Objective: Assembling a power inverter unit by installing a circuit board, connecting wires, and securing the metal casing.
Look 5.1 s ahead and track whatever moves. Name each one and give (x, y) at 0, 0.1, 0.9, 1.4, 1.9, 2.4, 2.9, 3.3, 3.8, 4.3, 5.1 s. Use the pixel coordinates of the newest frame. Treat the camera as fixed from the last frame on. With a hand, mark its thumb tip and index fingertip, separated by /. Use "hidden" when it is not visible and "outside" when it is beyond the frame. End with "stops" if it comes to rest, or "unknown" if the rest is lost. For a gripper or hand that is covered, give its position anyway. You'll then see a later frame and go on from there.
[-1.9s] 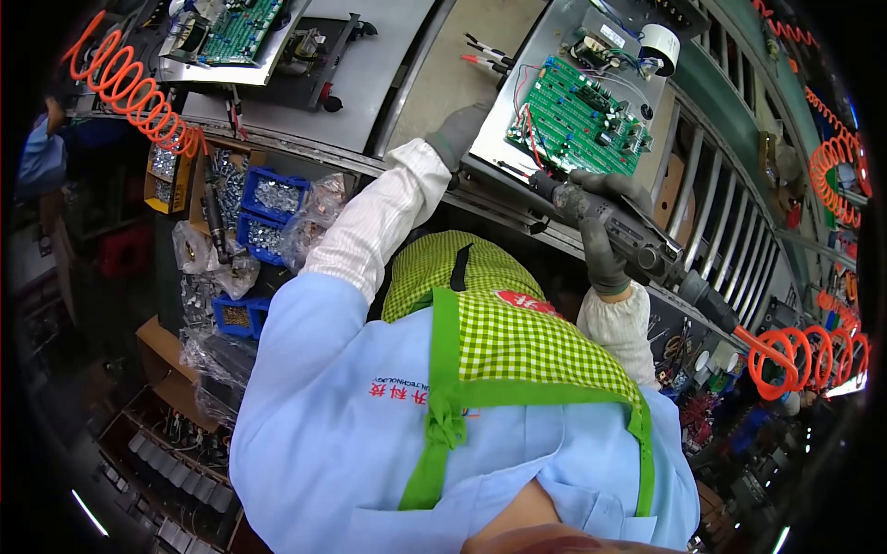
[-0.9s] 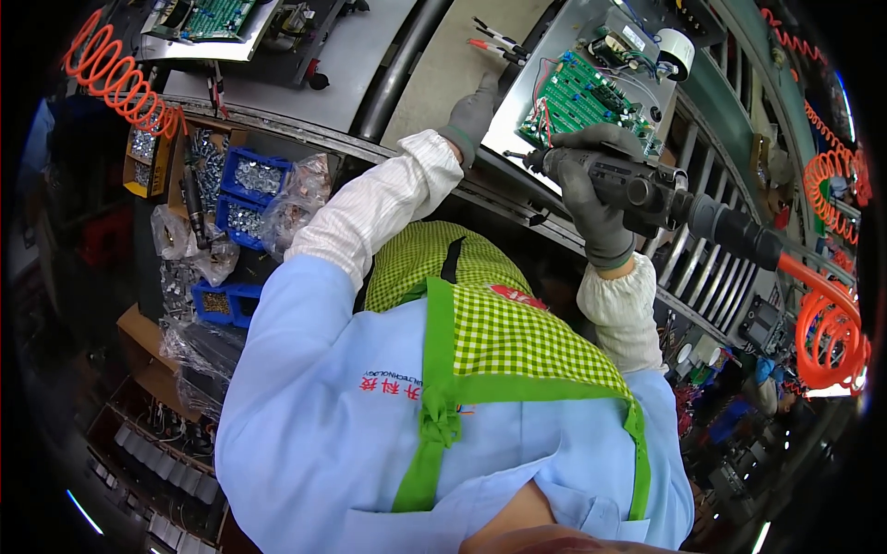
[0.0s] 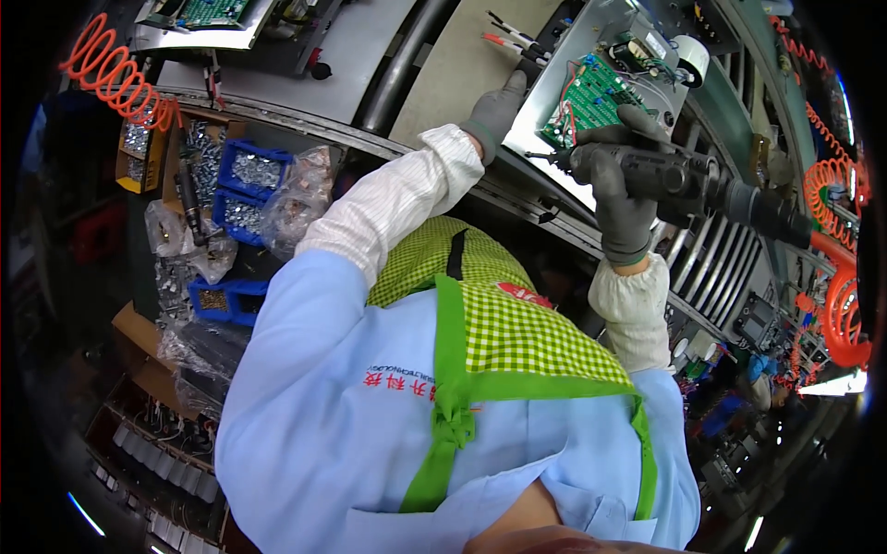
black pneumatic screwdriver: (665, 177) (678, 205) (737, 297) (721, 288) (720, 292) (721, 275) (735, 307) (718, 376) (715, 341) (696, 231) (680, 215)
inverter chassis with green circuit board: (610, 94) (611, 98) (647, 167) (643, 179) (636, 177) (638, 173) (657, 206) (651, 177) (644, 132) (624, 105) (625, 95)
left hand: (516, 69)/(533, 98) (526, 81)/(533, 98) (565, 213)/(604, 229) (567, 215)/(592, 233) (571, 216)/(597, 236) (574, 213)/(601, 235) (530, 238)/(534, 219) (535, 199)/(551, 195) (517, 159)/(541, 169) (506, 131)/(494, 128) (512, 132)/(503, 130)
right hand: (589, 155)/(612, 115) (616, 173)/(646, 129) (717, 283)/(736, 245) (708, 277)/(724, 244) (701, 269)/(719, 238) (675, 250)/(688, 217) (686, 274)/(717, 237) (689, 359)/(731, 311) (672, 288)/(712, 243) (637, 185)/(659, 148) (585, 169)/(611, 129)

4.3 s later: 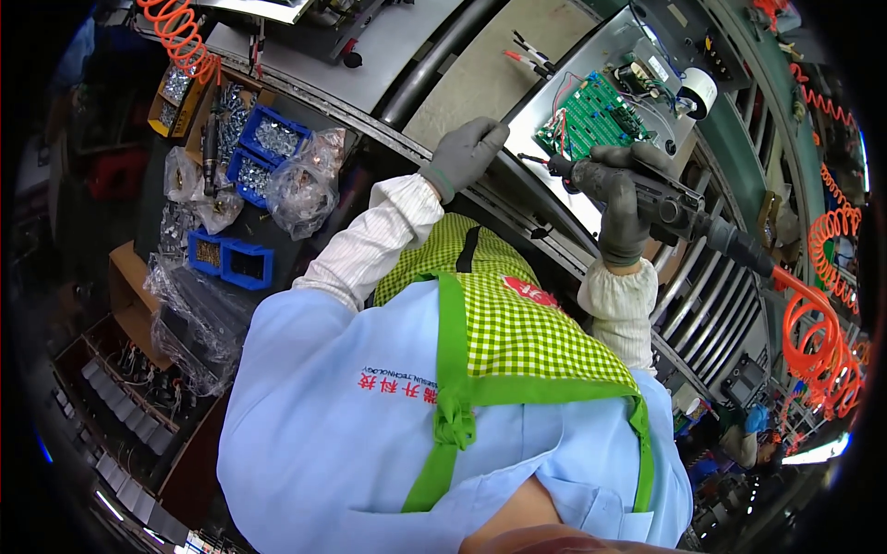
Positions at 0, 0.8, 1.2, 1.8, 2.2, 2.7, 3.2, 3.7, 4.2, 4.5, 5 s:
black pneumatic screwdriver: (658, 204) (634, 177) (802, 160) (757, 139) (671, 304) (588, 289) (603, 312) stops
inverter chassis with green circuit board: (617, 118) (622, 112) (640, 124) (635, 106) (596, 106) (583, 78) (609, 146) stops
silver combination wrench: hidden hidden hidden hidden hidden (589, 346) (589, 346) (585, 350) (573, 359) (593, 331) (492, 170)
silver combination wrench: hidden hidden hidden hidden hidden hidden hidden (609, 347) (600, 406) (615, 390) (547, 245)
left hand: (504, 133)/(496, 133) (510, 137)/(505, 136) (511, 162)/(467, 139) (493, 70)/(447, 42) outside outside (467, 196)/(469, 188) (583, 343)/(593, 344) (569, 350)/(569, 350) (589, 340)/(584, 342) (495, 181)/(491, 184)
right hand: (612, 178)/(637, 145) (561, 157)/(587, 121) (775, 147)/(772, 124) (734, 140)/(736, 138) (646, 296)/(654, 289) (564, 279)/(579, 275) (594, 345)/(594, 346) (600, 354)/(603, 352) (605, 409)/(604, 401) (609, 399)/(630, 387) (535, 245)/(525, 252)

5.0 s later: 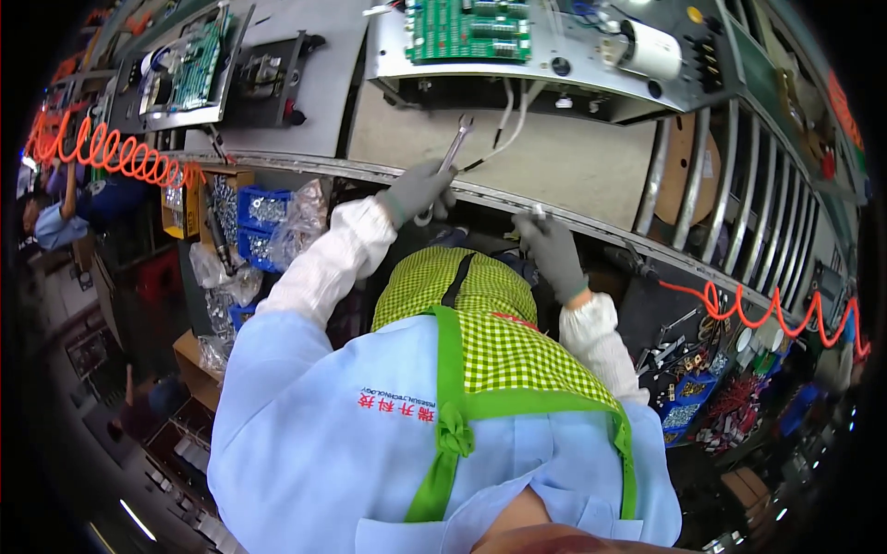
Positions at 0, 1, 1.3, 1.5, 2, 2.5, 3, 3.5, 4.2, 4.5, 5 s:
silver combination wrench: (446, 163) (478, 111) (479, 130) (494, 137) (499, 132) (493, 122) (494, 134) (493, 132) (503, 126) (488, 130) (559, 255)
silver combination wrench: (536, 217) (508, 104) (519, 107) hidden hidden hidden hidden hidden (514, 119) (512, 122) (582, 243)
left hand: (452, 173)/(455, 177) (479, 128)/(473, 125) (492, 117)/(487, 124) (499, 123)/(488, 122) (508, 118)/(501, 113) (497, 119)/(491, 118) (503, 120)/(495, 124) (499, 132)/(492, 122) (507, 138)/(498, 133) (492, 144)/(488, 140) (464, 94)/(470, 79)
right hand: (520, 223)/(518, 233) (501, 109)/(506, 110) (513, 113)/(516, 112) (513, 115)/(516, 113) (513, 119)/(516, 114) (507, 122)/(505, 114) (504, 121)/(502, 113) (506, 122)/(503, 115) (516, 127)/(510, 127) (504, 143)/(508, 142) (551, 277)/(555, 263)

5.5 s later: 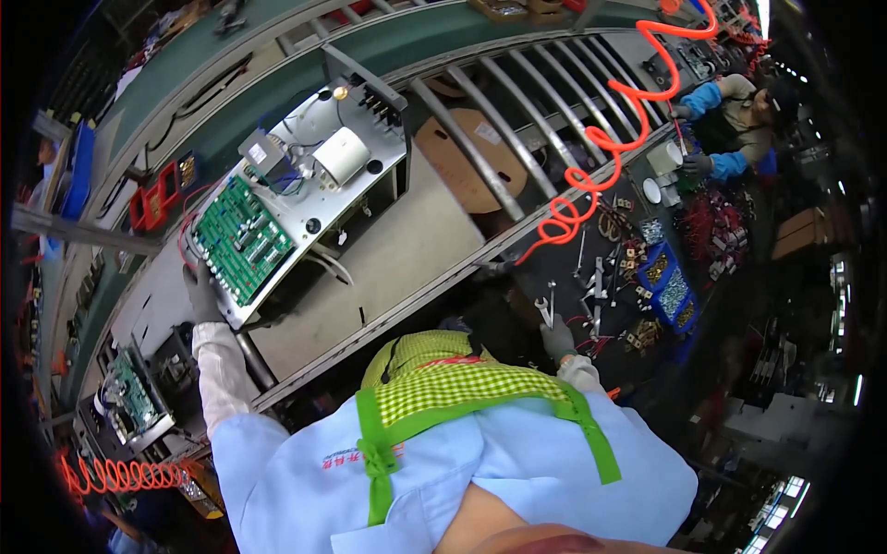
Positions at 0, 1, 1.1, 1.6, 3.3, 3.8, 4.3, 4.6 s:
inverter chassis with green circuit board: (294, 194) (610, 97) stops
inverter chassis with green circuit board: (141, 391) (141, 391) (141, 391) (160, 366) (285, 246) (297, 265) (284, 254) (284, 254)
beige pallet board: (353, 256) (598, 122) stops
gray pallet board: (166, 346) (166, 346) (166, 346) (193, 318) (364, 256) (354, 297) stops
silver combination wrench: (543, 316) (559, 285) stops
silver combination wrench: (552, 305) (565, 280) (559, 274) stops
flat metal strip with bent end: (599, 284) hidden hidden hidden (600, 289) (658, 323) (632, 279) (490, 335)
left hand: (203, 255)/(192, 256) (425, 168)/(398, 154) (292, 267)/(274, 267) (235, 439)/(230, 437) (370, 273)/(349, 257) (305, 291)/(301, 277) (426, 304)/(432, 294) (505, 338)/(506, 334)
right hand: (544, 325)/(553, 322) (557, 297)/(572, 288) (554, 303)/(567, 290) (500, 393)/(508, 389) (595, 319)/(605, 311) (655, 361)/(660, 350) (620, 295)/(616, 283) (513, 360)/(516, 343)

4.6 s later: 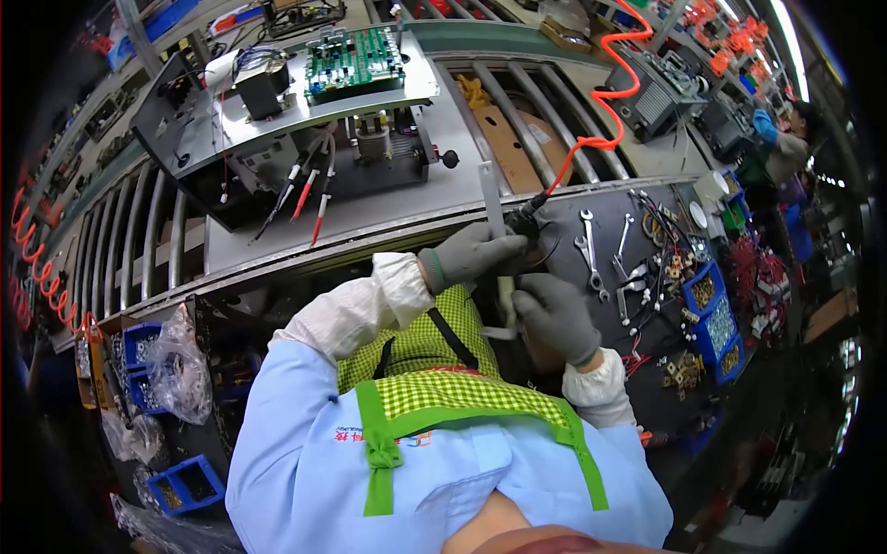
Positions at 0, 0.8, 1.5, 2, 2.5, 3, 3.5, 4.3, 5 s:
flat metal strip with bent end: (496, 249) (391, 175) hidden hidden (367, 147) stops
red and black wire lead: (633, 364) (570, 305) (428, 218) (424, 191) (426, 191) (419, 189) (410, 190) (402, 172) (398, 172)
left hand: (519, 243)/(520, 252) (364, 179)/(359, 180) (404, 174)/(397, 168) (398, 131)/(399, 160) (406, 26)/(401, 32) (409, 49)/(412, 49) (408, 51)/(408, 52) (405, 57)/(396, 58) (375, 48)/(363, 37)
right hand: (524, 293)/(532, 271) (576, 319)/(558, 278) (420, 173)/(406, 129) (416, 147)/(405, 119) (431, 113)/(425, 103) (406, 109)/(402, 101) (416, 88)/(402, 86) (436, 53)/(407, 49) (406, 59)/(387, 60)

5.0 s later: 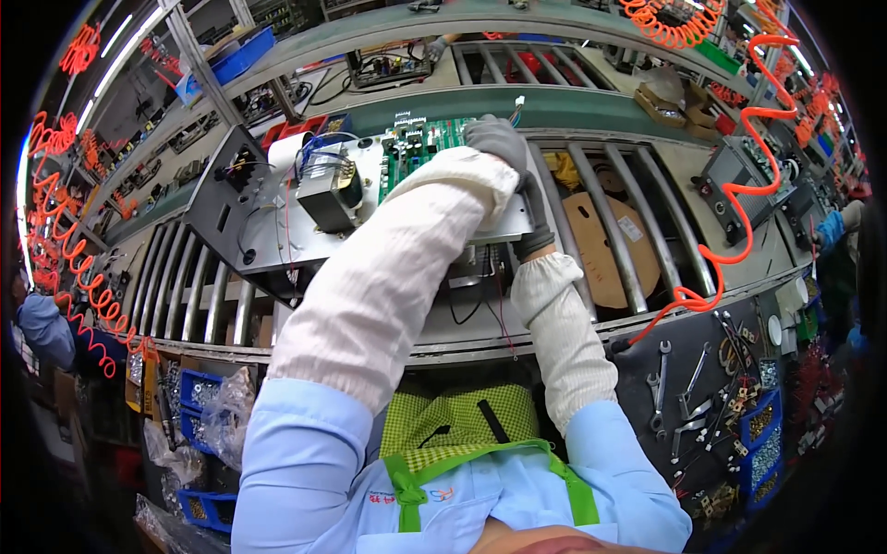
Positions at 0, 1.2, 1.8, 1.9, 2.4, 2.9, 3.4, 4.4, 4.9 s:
red and black wire lead: (488, 298) (505, 187) (494, 167) (501, 172) (503, 177) (498, 189) (502, 198) hidden hidden
left hand: (478, 144)/(464, 129) (498, 193)/(498, 177) (479, 180)/(480, 171) (482, 181)/(482, 170) (484, 194)/(482, 184) (484, 197)/(484, 188) (488, 201)/(488, 188) (202, 344)/(202, 340) (225, 327)/(229, 325)
right hand: (512, 165)/(491, 161) (521, 174)/(509, 172) (493, 180)/(496, 163) (502, 188)/(498, 172) (503, 185)/(502, 175) (503, 196)/(501, 182) (503, 199)/(500, 188) (594, 251)/(594, 254) (598, 258)/(604, 260)

